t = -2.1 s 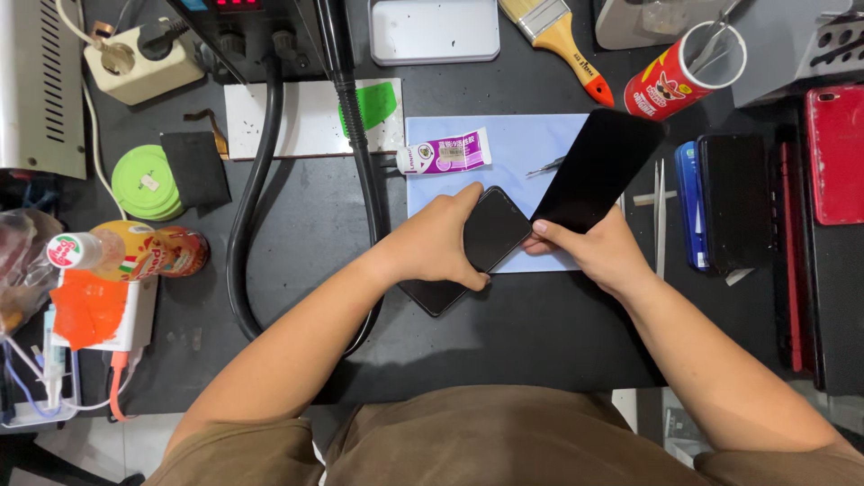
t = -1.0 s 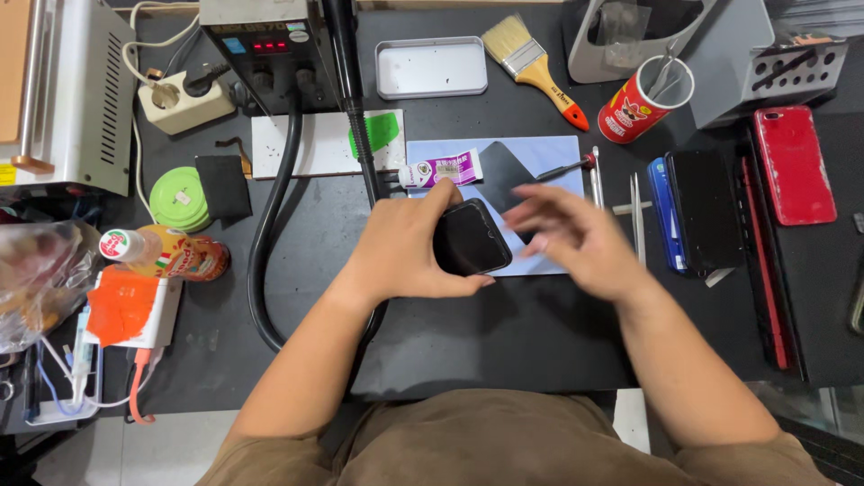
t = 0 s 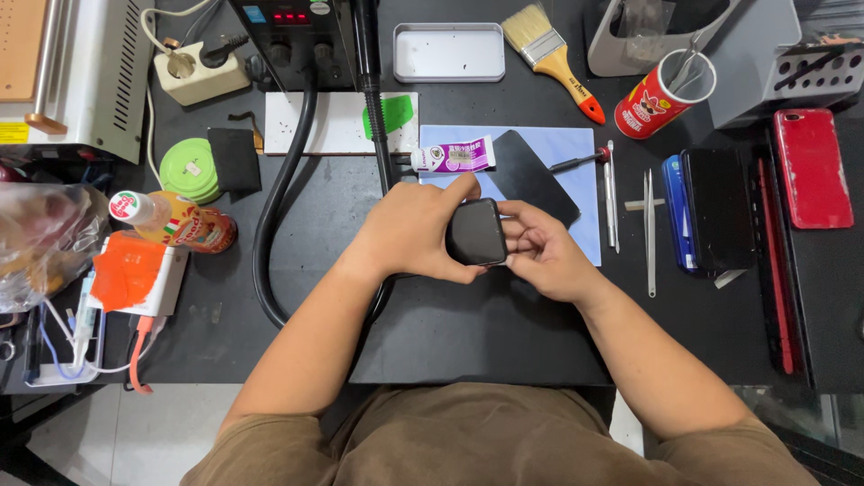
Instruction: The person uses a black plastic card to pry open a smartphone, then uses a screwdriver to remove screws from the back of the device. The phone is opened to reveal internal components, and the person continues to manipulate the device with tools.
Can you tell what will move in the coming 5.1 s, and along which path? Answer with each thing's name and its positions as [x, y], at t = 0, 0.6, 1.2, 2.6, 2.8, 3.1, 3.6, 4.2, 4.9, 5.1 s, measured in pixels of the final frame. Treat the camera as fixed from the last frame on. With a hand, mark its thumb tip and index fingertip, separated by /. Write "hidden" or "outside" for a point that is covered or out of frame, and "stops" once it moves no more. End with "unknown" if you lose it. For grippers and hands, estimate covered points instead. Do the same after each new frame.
black smartphone: [471, 234] [469, 204] [474, 190] [479, 180] [478, 182] [476, 183] [475, 182] [474, 184] [486, 228] [486, 229]
left hand: [482, 270]/[472, 197] [474, 204]/[443, 144] [471, 203]/[444, 117] [490, 219]/[447, 120] [487, 219]/[448, 123] [491, 227]/[446, 124] [493, 235]/[445, 125] [489, 229]/[452, 130] [497, 260]/[503, 185] [500, 269]/[501, 191]
right hand: [512, 261]/[488, 210] [493, 271]/[479, 199] [525, 233]/[488, 188] [516, 228]/[491, 187] [515, 228]/[491, 186] [510, 229]/[490, 185] [507, 231]/[489, 187] [503, 251]/[495, 184] [528, 268]/[498, 203] [529, 267]/[496, 234]

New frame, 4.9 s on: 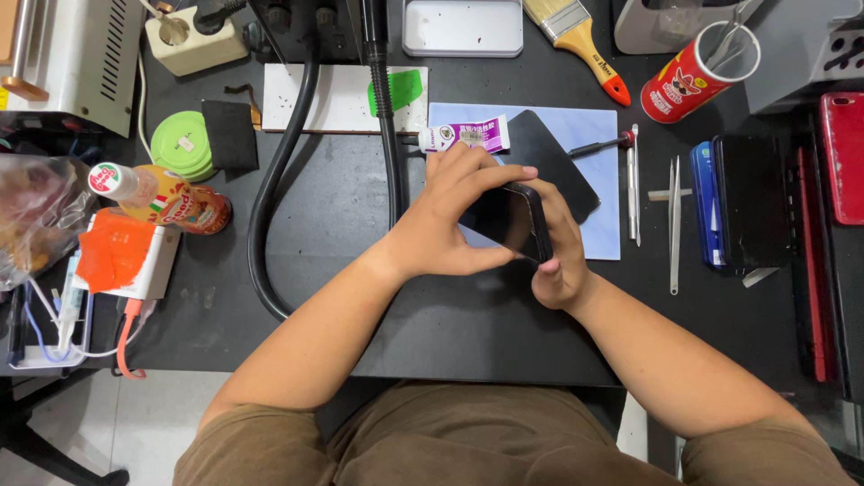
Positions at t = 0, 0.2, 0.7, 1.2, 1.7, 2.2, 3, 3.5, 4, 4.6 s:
black smartphone: [505, 219] [505, 219] [499, 216] [488, 207] [489, 204] [485, 201] [487, 206] [494, 209] [499, 222] [498, 222]
black plastic pry card: [551, 162] [551, 162] [551, 162] [577, 172] [647, 124] [628, 128] [631, 151] [626, 164] [579, 161] [561, 164]
left hand: [515, 253]/[528, 173] [519, 263]/[525, 179] [508, 256]/[522, 172] [515, 246]/[496, 158] [516, 243]/[491, 162] [515, 240]/[488, 160] [510, 241]/[492, 165] [513, 239]/[488, 193] stops
right hand: [550, 264]/[519, 191] [551, 263]/[514, 224] [565, 231]/[529, 184] [563, 220]/[588, 176] [563, 203]/[573, 189] [554, 208]/[552, 200] [546, 196]/[547, 194] [544, 197]/[548, 197] [536, 204]/[541, 207] [531, 203]/[534, 200]

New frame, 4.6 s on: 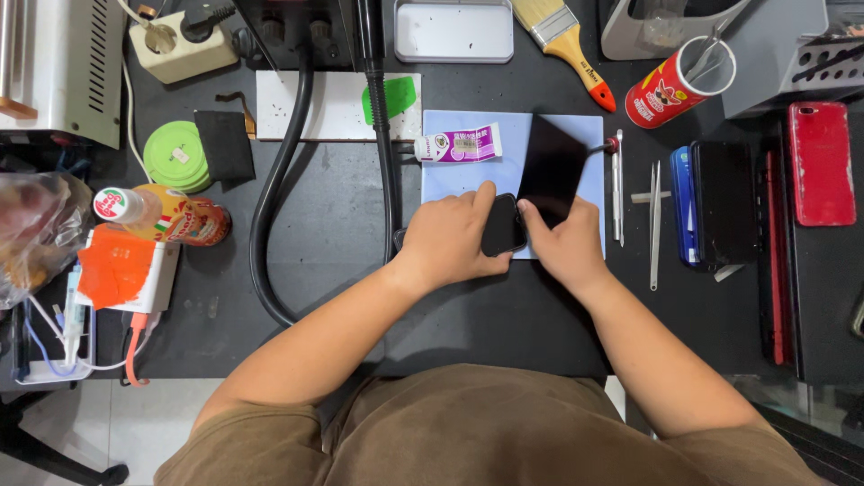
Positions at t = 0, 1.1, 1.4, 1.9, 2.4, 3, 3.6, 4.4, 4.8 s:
black smartphone: [491, 227] [490, 227] [492, 229] [492, 233] [500, 246] [506, 259] [462, 228] [510, 172] [462, 191]
black plastic pry card: [552, 170] [541, 147] [526, 149] [506, 159] [499, 175] [515, 206] [554, 210] [610, 248] [631, 265]
left hand: [507, 258]/[483, 201] [504, 258]/[478, 200] [503, 259]/[476, 200] [504, 264]/[484, 195] [495, 272]/[502, 222] [490, 281]/[518, 233] [489, 260]/[503, 216] [469, 167]/[409, 129] [472, 168]/[417, 126]
right hand: [522, 207]/[525, 204] [517, 197]/[520, 199] [515, 200]/[522, 199] [520, 204]/[523, 202] [524, 222]/[528, 213] [529, 233]/[516, 211] [523, 264]/[512, 230] [534, 217]/[531, 203] [537, 235]/[520, 224]

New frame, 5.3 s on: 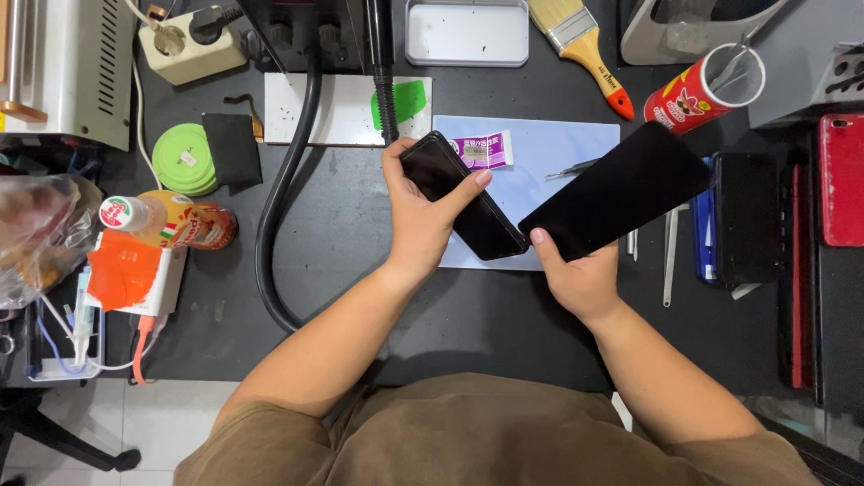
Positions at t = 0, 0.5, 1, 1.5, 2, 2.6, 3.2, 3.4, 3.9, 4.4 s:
black smartphone: [464, 197] [462, 198] [458, 196] [464, 199] [481, 208] [483, 215] [512, 242] [526, 239] [511, 227] [486, 223]
black plastic pry card: [616, 192] [603, 197] [563, 244] [551, 254] [588, 187] [572, 169] [743, 253] [725, 254] [648, 207] [624, 202]
left hand: [484, 177]/[426, 143] [485, 177]/[426, 145] [488, 180]/[422, 144] [497, 195]/[433, 147] [508, 212]/[453, 146] [501, 214]/[456, 145] [529, 274]/[507, 185] [511, 251]/[539, 180] [495, 252]/[534, 160] [488, 249]/[521, 180]
right hand: [534, 234]/[541, 222] [529, 240]/[539, 223] [519, 237]/[523, 233] [520, 225]/[526, 222] [515, 217]/[519, 213] [506, 218]/[507, 212] [624, 251]/[628, 242] [588, 245]/[594, 238] [559, 218]/[571, 210] [540, 216]/[550, 209]

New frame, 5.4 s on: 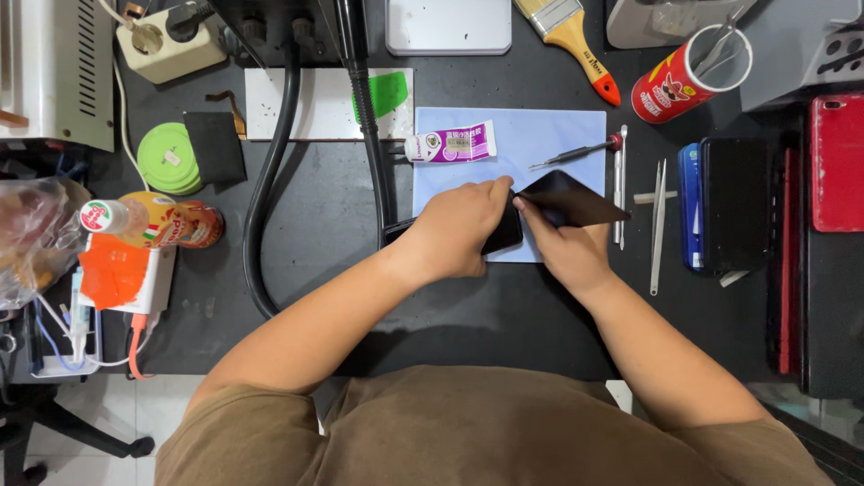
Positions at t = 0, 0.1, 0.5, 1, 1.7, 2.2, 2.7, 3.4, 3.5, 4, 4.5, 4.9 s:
black smartphone: [486, 231] [486, 231] [482, 234] [483, 234] [478, 235] [478, 236] [467, 242] [467, 241] [464, 242] [464, 246] [459, 246] [457, 244]
black plastic pry card: [570, 200] [568, 193] [567, 162] [549, 194] [529, 179] [517, 166] [509, 217] [491, 229] [492, 232] [492, 242] [492, 247] [490, 238]
left hand: [473, 260]/[498, 196] [472, 264]/[495, 199] [467, 272]/[489, 204] [469, 270]/[484, 195] [463, 272]/[491, 152] [462, 271]/[484, 161] [459, 275]/[505, 148] [463, 274]/[488, 145] [461, 271]/[487, 146] [465, 271]/[481, 151] stops
right hand: [519, 205]/[526, 197] [519, 204]/[526, 199] [512, 207]/[521, 201] [513, 205]/[518, 199] [511, 205]/[506, 187] [508, 201]/[503, 187] [517, 215]/[504, 195] [521, 197]/[493, 197] [523, 198]/[494, 198] [512, 206]/[496, 201] [522, 204]/[495, 203] [509, 204]/[489, 200]

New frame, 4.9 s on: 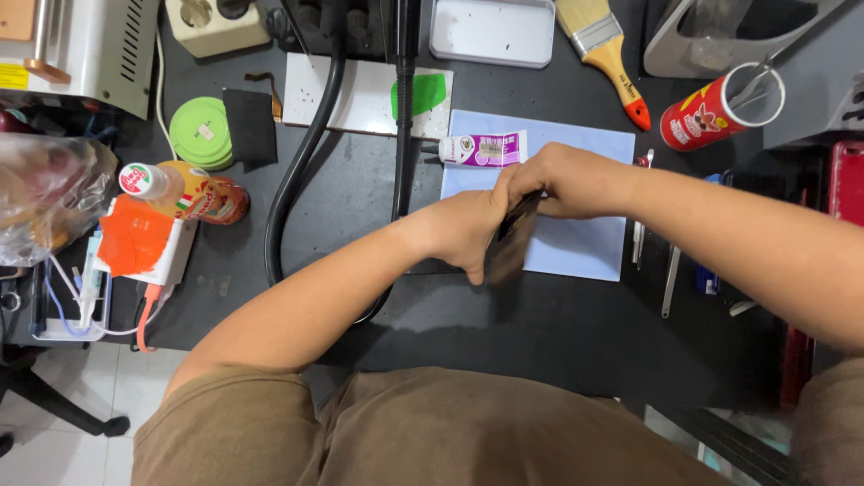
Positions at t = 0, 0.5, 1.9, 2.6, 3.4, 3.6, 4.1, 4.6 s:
black smartphone: [478, 247] [484, 239] [441, 187] [460, 185] [518, 186] [615, 173] [667, 198] [638, 209]
black plastic pry card: [512, 243] [584, 109] [567, 155] stops
dark phone back cover: hidden hidden [524, 171] [572, 93] [553, 104] stops
left hand: [482, 279]/[508, 157] [494, 274]/[542, 190] [413, 140]/[456, 84] [428, 139]/[465, 96] [519, 205]/[460, 161] [525, 242]/[519, 178] [513, 277]/[466, 196] [512, 243]/[486, 198]
right hand: [533, 212]/[513, 206] [585, 164]/[590, 135] [544, 202]/[544, 174] [613, 99]/[632, 68] [548, 204]/[531, 190] [635, 185]/[624, 163] [692, 203]/[693, 167] [651, 205]/[684, 167]

